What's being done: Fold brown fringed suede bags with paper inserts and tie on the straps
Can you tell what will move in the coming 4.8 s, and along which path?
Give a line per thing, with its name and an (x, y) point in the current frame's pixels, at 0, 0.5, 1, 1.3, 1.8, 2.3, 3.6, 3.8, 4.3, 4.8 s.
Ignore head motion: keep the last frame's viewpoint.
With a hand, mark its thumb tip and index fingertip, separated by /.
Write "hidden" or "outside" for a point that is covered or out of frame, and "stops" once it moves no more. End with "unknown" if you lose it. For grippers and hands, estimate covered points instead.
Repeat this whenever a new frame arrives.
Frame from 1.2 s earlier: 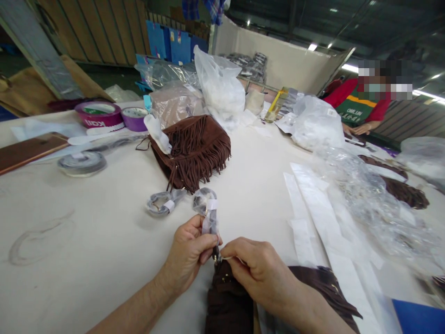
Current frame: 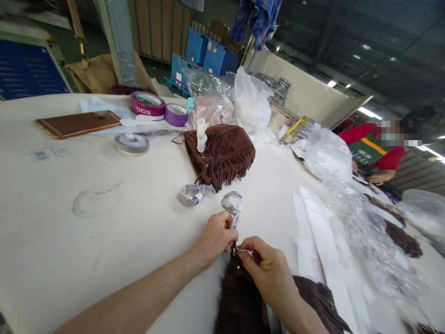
coiled strap in plastic wrap: (232, 204) (232, 207) (224, 212) stops
left hand: (238, 237)/(231, 230) (234, 237)/(230, 229) (219, 247)/(225, 248) (224, 249)/(229, 253) (225, 252)/(229, 255) (223, 255)/(225, 253) (225, 247)/(227, 251) (216, 241)/(219, 247) (219, 242)/(224, 242) (231, 252)/(227, 253)
right hand: (241, 252)/(239, 256) (239, 253)/(236, 248) (238, 250)/(239, 245) (239, 251)/(241, 247) (239, 252)/(241, 247) (239, 253)/(241, 244) (238, 239)/(240, 244) (242, 246)/(239, 243) (235, 248)/(229, 250) (248, 248)/(247, 233)

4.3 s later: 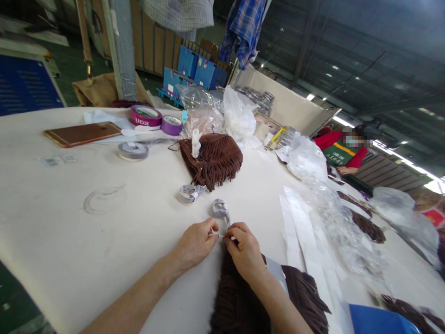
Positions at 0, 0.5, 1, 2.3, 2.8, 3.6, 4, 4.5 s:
brown fringed suede bag: (261, 295) (260, 294) (260, 294) (260, 294) (260, 294) (261, 291) (261, 289) (261, 285)
hang tag with string: hidden hidden (251, 266) hidden (209, 244) (270, 223) (261, 218) (246, 224)
left hand: (214, 235)/(218, 234) (224, 239)/(221, 241) (227, 238)/(220, 239) unknown
right hand: (228, 239)/(223, 240) (239, 237)/(238, 226) (244, 245)/(246, 250) unknown

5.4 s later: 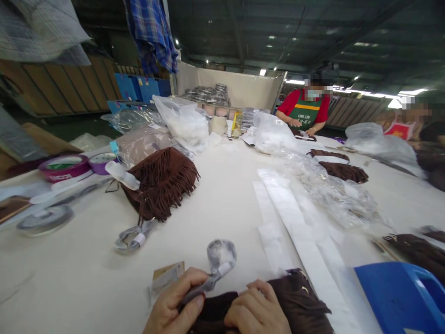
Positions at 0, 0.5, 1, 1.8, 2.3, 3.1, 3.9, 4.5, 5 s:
brown fringed suede bag: (261, 314) (262, 324) (263, 333) outside outside outside outside outside outside
coiled strap in plastic wrap: (221, 257) (223, 274) (226, 294) outside outside outside outside outside outside
right hand: (228, 311)/(220, 323) (244, 273)/(236, 272) (234, 315)/(238, 311) outside outside/(219, 328) outside/(212, 315) (226, 329)/(218, 312) (226, 325)/(219, 310) (221, 327)/(213, 308)

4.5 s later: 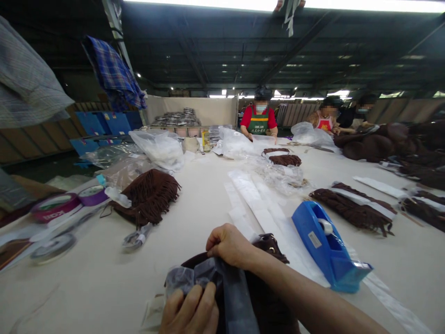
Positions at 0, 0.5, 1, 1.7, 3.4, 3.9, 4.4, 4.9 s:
brown fringed suede bag: (238, 297) (238, 301) (233, 305) (232, 302) (229, 292) (231, 299) (231, 305) (225, 287)
coiled strap in plastic wrap: (205, 275) (205, 277) (207, 277) (209, 276) hidden (206, 296) hidden hidden
left hand: (208, 299)/(214, 301) (198, 313)/(204, 311) (194, 311)/(196, 298) (195, 287)/(208, 286) (200, 282)/(202, 289) unknown
right hand: (208, 257)/(204, 252) (207, 262)/(201, 256) (204, 266)/(198, 262) (207, 260)/(202, 255) (195, 294)/(198, 289) (213, 294)/(205, 293) (211, 288)/(200, 286) (225, 239)/(218, 233)

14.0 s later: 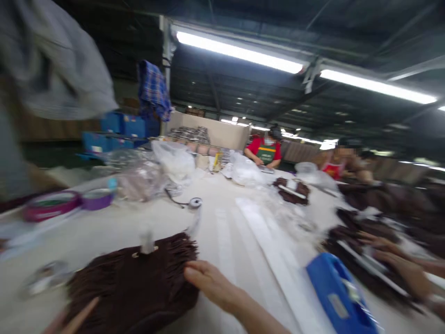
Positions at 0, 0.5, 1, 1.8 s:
brown fringed suede bag: (132, 288) (175, 253) (207, 227) (234, 274)

